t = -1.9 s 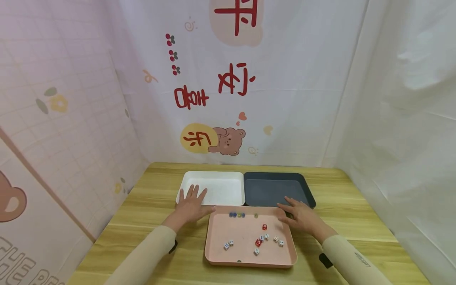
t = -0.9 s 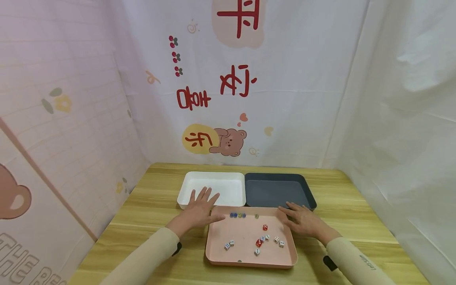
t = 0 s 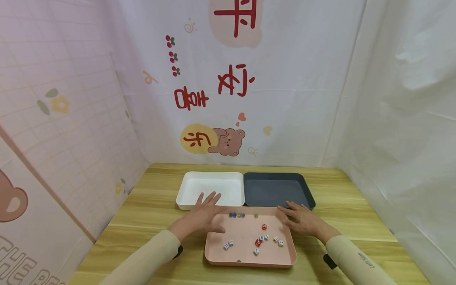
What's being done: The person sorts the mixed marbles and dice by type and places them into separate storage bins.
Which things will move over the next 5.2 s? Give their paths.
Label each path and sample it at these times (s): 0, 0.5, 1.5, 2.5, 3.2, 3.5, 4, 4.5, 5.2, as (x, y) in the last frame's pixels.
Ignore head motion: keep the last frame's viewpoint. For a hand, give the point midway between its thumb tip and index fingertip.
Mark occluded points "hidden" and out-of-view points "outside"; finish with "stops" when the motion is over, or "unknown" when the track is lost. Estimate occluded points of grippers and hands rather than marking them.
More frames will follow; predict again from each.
white die: (226, 246) (226, 246) (228, 243) (227, 233) (233, 207) (239, 196) (247, 191) hidden hidden
left hand: (228, 221) (229, 237) (229, 247) (228, 236) (234, 209) (240, 200) (249, 195) (254, 195) (248, 194)

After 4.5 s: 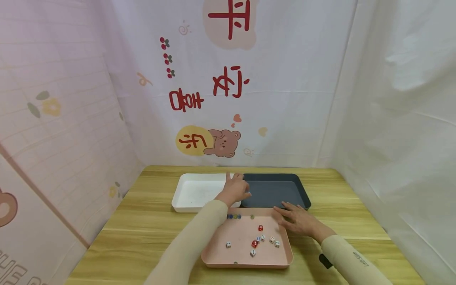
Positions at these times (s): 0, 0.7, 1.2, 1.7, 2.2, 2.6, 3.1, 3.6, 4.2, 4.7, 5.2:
light blue glass marble: (228, 216) (228, 216) (228, 216) (228, 216) (228, 216) (228, 216) (228, 216) (225, 217) (220, 200) (216, 192) (217, 192)
left hand: (250, 196) (244, 195) (234, 201) (229, 209) (227, 214) (227, 217) (229, 219) (224, 220) (220, 204) (216, 197) (217, 196)

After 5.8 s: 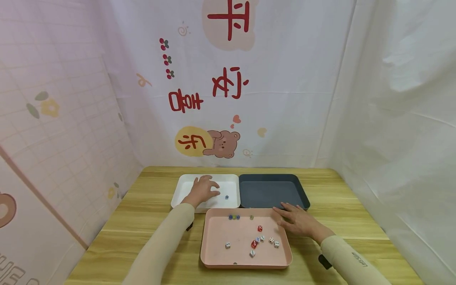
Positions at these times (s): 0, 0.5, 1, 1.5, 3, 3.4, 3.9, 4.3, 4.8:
dark blue glass marble: (230, 217) (230, 217) (230, 217) (230, 217) (230, 217) (227, 219) (228, 214) (225, 206) (220, 197)

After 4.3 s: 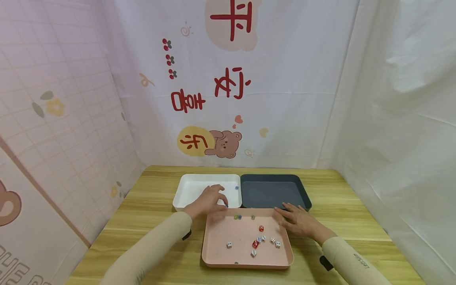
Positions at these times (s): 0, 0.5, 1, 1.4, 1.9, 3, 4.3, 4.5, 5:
dark blue glass marble: (227, 206) (221, 197) (218, 190) (234, 191) stops
left hand: (227, 209) (222, 202) (219, 195) (219, 188) (217, 191) (222, 207) (230, 246) stops

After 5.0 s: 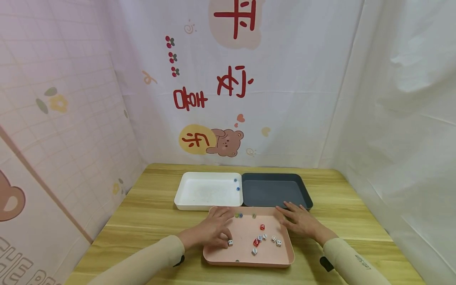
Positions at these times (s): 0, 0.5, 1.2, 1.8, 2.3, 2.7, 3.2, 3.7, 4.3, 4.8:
white die: (230, 242) (231, 242) (231, 228) (234, 211) (241, 197) (247, 190) (251, 188) (247, 201) stops
left hand: (230, 246) (232, 247) (232, 232) (235, 214) (242, 201) (248, 194) (252, 191) (251, 190) (249, 192) (246, 195)

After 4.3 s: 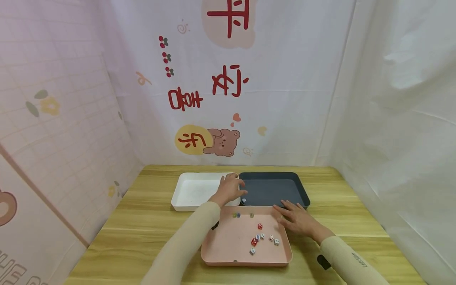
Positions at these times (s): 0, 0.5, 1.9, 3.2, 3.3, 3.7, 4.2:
left hand: (246, 192) (243, 194) (235, 211) (236, 219) (235, 219) (233, 221) (229, 221)

